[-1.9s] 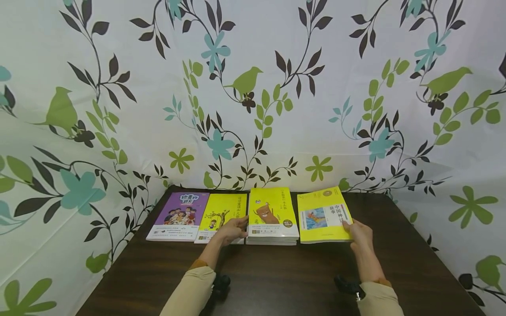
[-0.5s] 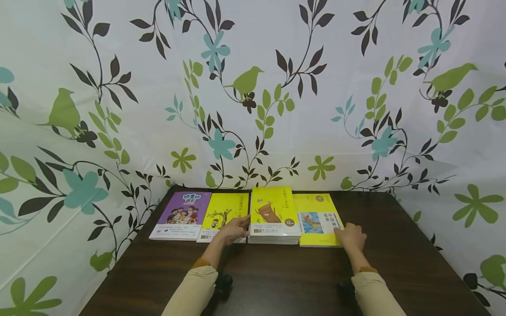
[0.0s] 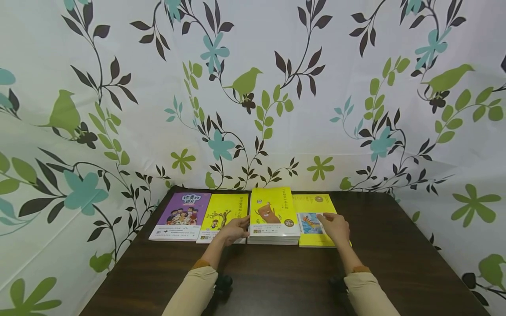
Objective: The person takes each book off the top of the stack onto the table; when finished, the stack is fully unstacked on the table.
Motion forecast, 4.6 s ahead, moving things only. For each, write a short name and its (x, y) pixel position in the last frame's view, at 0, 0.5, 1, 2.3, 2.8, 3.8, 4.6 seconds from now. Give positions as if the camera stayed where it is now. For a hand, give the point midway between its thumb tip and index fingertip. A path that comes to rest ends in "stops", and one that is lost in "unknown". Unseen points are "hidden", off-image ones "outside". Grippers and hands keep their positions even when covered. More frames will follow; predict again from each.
yellow book with brown bear: (274, 212) (274, 212) (274, 212) (275, 211) (282, 211) (304, 210) (326, 212)
right hand: (323, 217) (309, 218) (297, 222) (291, 219) (301, 218) (326, 220) (348, 224)

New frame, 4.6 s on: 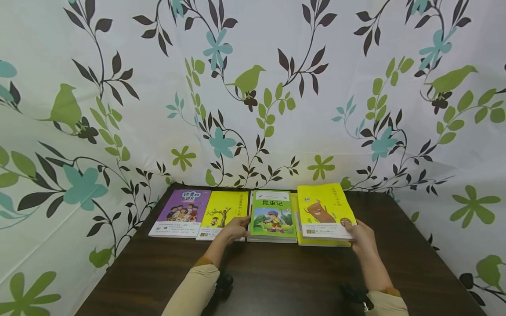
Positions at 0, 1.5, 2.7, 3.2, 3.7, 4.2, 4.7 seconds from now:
yellow book with brown bear: (327, 212) (361, 222) (367, 220) stops
right hand: (348, 223) (385, 234) (399, 234) (398, 238) (392, 223) (361, 219) (333, 219)

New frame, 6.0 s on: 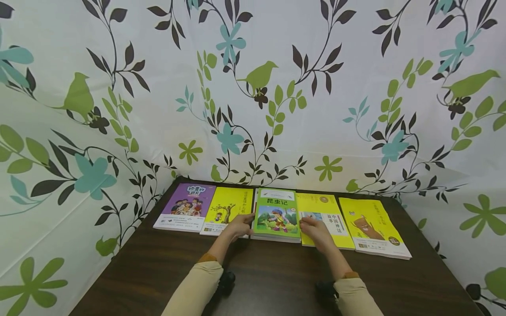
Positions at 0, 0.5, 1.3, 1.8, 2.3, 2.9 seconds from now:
green book with cartoon child: (277, 213) (277, 214) (272, 214) (268, 217) (265, 217) (256, 215)
left hand: (252, 226) (256, 223) (253, 226) (248, 225) (242, 225) (231, 228)

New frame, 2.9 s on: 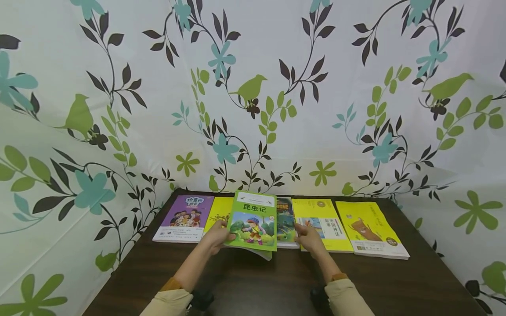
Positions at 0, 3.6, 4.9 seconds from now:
green book with cartoon child: (253, 221) (165, 273) (165, 273)
left hand: (229, 235) (118, 284) (180, 226)

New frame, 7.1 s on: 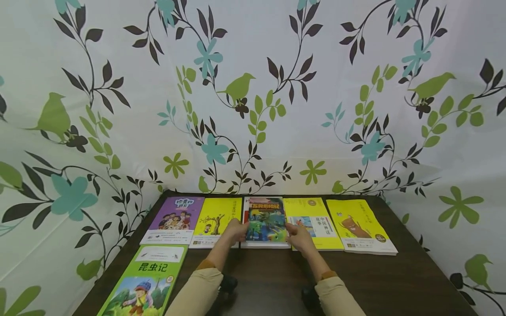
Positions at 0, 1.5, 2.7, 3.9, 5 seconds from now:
dark adventure comic book: (266, 220) (266, 220) (242, 239) (205, 261) (209, 281)
left hand: (243, 228) (248, 225) (221, 245) (178, 272) (175, 294)

